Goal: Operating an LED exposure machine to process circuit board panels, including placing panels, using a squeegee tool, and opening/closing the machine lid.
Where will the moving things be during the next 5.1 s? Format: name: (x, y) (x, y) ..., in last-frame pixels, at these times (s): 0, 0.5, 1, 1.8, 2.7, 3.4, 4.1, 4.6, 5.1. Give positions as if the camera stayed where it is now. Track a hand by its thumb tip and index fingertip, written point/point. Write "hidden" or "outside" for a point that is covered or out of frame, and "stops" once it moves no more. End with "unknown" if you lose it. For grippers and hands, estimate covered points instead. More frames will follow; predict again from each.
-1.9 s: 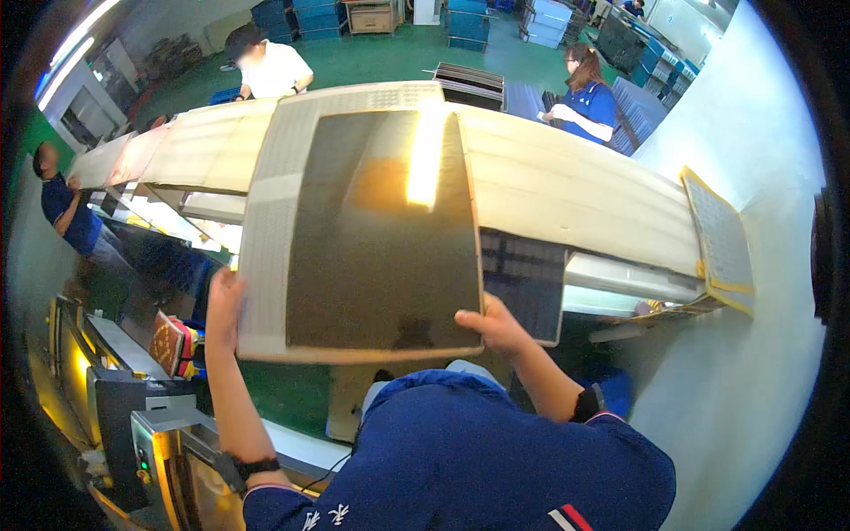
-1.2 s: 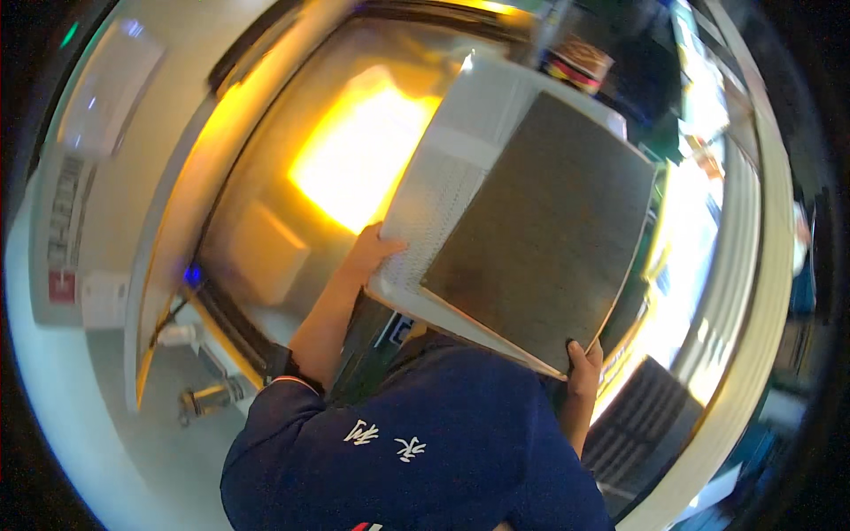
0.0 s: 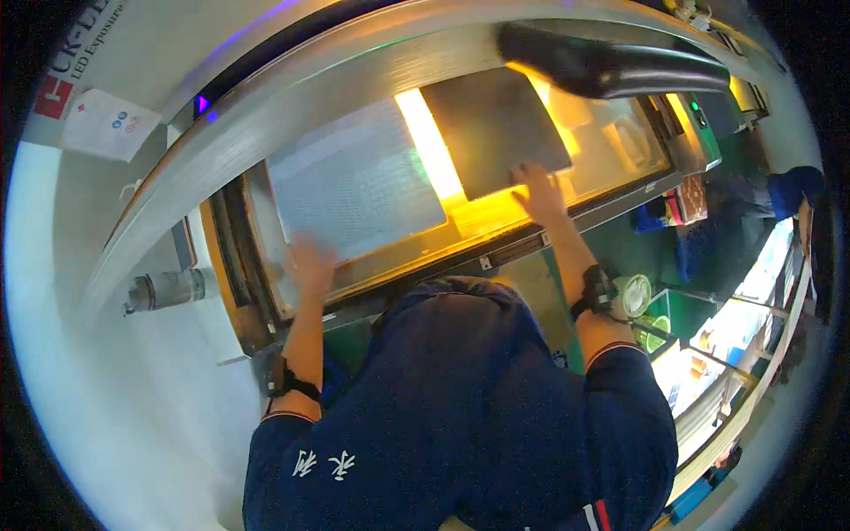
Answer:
light grey patterned panel: (353, 183) (360, 173) (356, 173) (347, 146) stops
dark glossy panel: (494, 130) (500, 131) (477, 92) stops
yellow squeegee: hidden hidden hidden hidden hidden (608, 310) (406, 271) (344, 159) (310, 71)
metal-framed transparent machine lid: (385, 56) (385, 56) (361, 68) (430, 130) (450, 143) (426, 134) stops
left hand: (333, 248)/(306, 228) (388, 253)/(370, 228) (384, 245)/(366, 223) (414, 207)/(395, 188) (469, 241)/(441, 204) (346, 234)/(321, 221) (374, 314)/(364, 273) (294, 189)/(307, 162) (271, 110)/(278, 86)
right hand: (521, 187)/(527, 161) (499, 170)/(513, 138) (633, 91)/(660, 60) (528, 294)/(540, 278) (555, 237)/(555, 227) (589, 363)/(590, 355) (480, 254)/(456, 242) (404, 138)/(381, 129) (371, 60)/(348, 51)

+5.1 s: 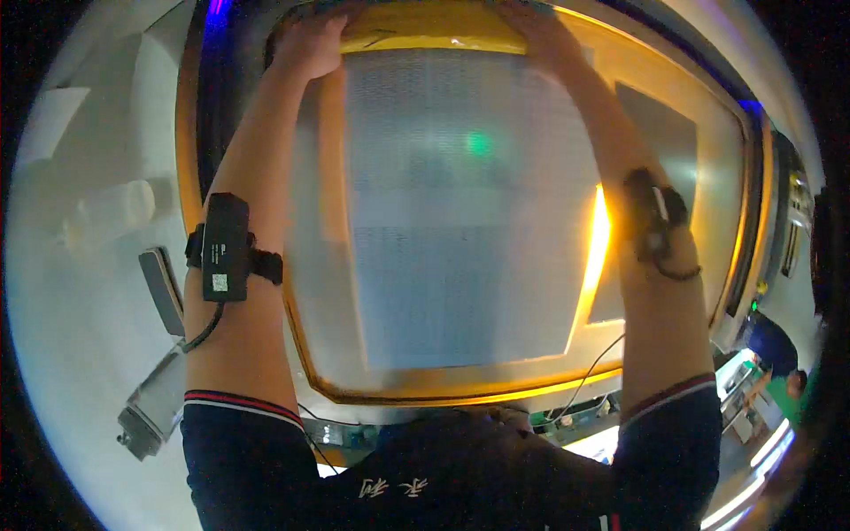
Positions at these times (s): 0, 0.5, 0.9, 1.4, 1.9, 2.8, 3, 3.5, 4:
yellow squeegee: (432, 27) (498, 446) (556, 454) (574, 43) (636, 404) (691, 132) (715, 291) (696, 197) (704, 189)
left hand: (337, 64)/(363, 25) (377, 372)/(399, 341) (415, 380)/(437, 350) (442, 26)/(456, 8) (483, 398)/(507, 365) (582, 90)/(607, 65) (554, 273)/(576, 230) (546, 145)/(567, 118) (559, 134)/(573, 103)
right hand: (532, 65)/(504, 27) (529, 346)/(515, 320) (554, 369)/(548, 348) (617, 58)/(595, 22) (604, 372)/(596, 354) (677, 129)/(671, 99) (669, 260)/(657, 243) (664, 173)/(654, 145) (656, 160)/(653, 136)

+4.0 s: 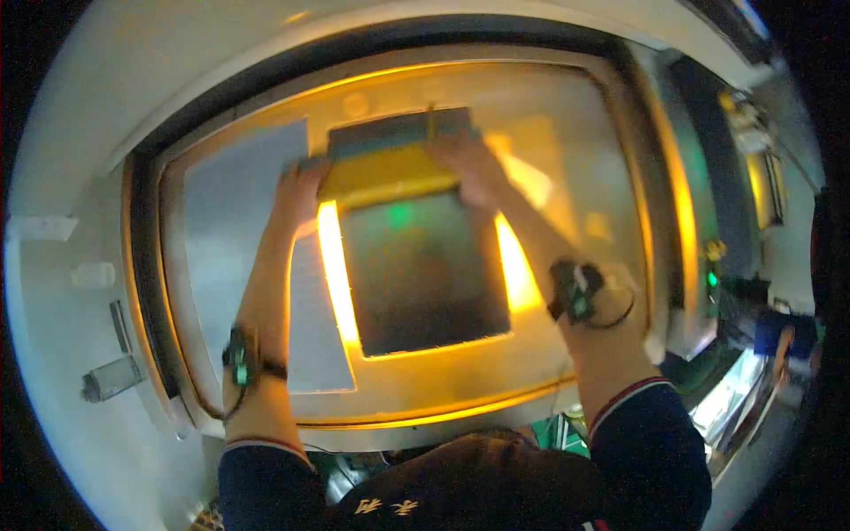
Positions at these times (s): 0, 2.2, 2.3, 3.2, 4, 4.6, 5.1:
yellow squeegee: (385, 170) hidden hidden (427, 367) stops
metal-framed transparent machine lid: hidden hidden hidden hidden (265, 215) (276, 291) (200, 354)
left hand: (323, 191)/(328, 159) (385, 403)/(378, 392) (371, 421)/(359, 403) (372, 407)/(366, 396) (336, 442)/(333, 433) (274, 445)/(271, 430) (247, 344)/(231, 322)

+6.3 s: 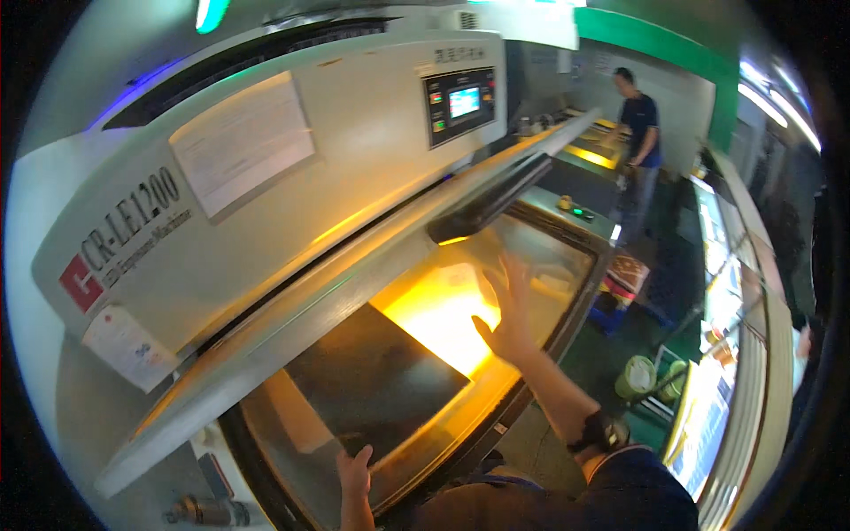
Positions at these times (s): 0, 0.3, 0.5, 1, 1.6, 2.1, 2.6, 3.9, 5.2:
dark glossy panel: (375, 378) (477, 418) (571, 467) outside hidden hidden hidden hidden hidden
light grey patterned panel: hidden hidden hidden hidden hidden hidden (629, 459) hidden (344, 377)
metal-framed transparent machine lid: (359, 285) (359, 285) (359, 285) (359, 285) (359, 285) (359, 285) (359, 285) (315, 307) (408, 359)
left hand: (368, 450)/(356, 439) (393, 485)/(399, 474) (426, 470)/(435, 467) (529, 503)/(527, 502) (700, 522)/(695, 525) outside/(670, 528) (518, 491)/(525, 469) unknown
right hand: (474, 316)/(486, 271) (530, 472)/(521, 478) (561, 522)/(550, 525) outside outside outside outside (478, 221)/(486, 187) (533, 446)/(543, 431)

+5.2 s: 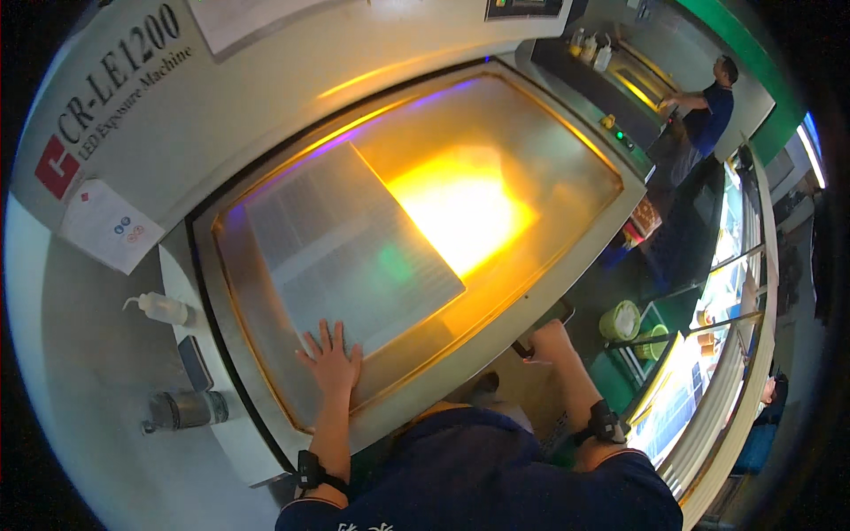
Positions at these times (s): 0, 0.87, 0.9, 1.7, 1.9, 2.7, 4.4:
yellow squeegee: hidden hidden hidden hidden (558, 341) (440, 360) (400, 332)
metal-framed transparent machine lid: (418, 239) (445, 224) (442, 224) (425, 230) stops
left hand: (357, 346)/(337, 323) (357, 321)/(325, 331) (360, 320)/(327, 332) (371, 321)/(337, 316) (359, 336)/(332, 319) (402, 410)/(388, 369) (354, 386)/(359, 347)
right hand: (527, 363)/(539, 350) (519, 293)/(515, 285) (517, 291)/(513, 283) (544, 332)/(537, 324) (565, 382)/(563, 379) (488, 323)/(463, 318) (453, 304)/(425, 295)

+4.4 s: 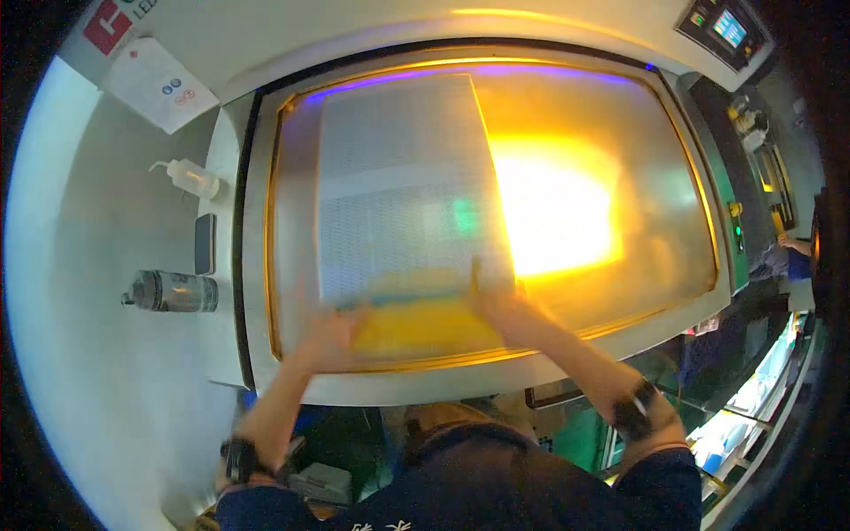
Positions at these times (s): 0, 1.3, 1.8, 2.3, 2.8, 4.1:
yellow squeegee: (418, 323) (421, 76) (451, 186) (506, 348) (552, 333) (408, 126)
left hand: (346, 346)/(370, 309) (362, 107)/(382, 87) (415, 213)/(411, 181) (432, 392)/(448, 349) (484, 388)/(504, 335) (341, 166)/(347, 149)
right hand: (491, 318)/(467, 292) (491, 73)/(462, 58) (516, 183)/(504, 170) (569, 354)/(551, 328) (713, 247)/(721, 236) (578, 405)/(606, 389)

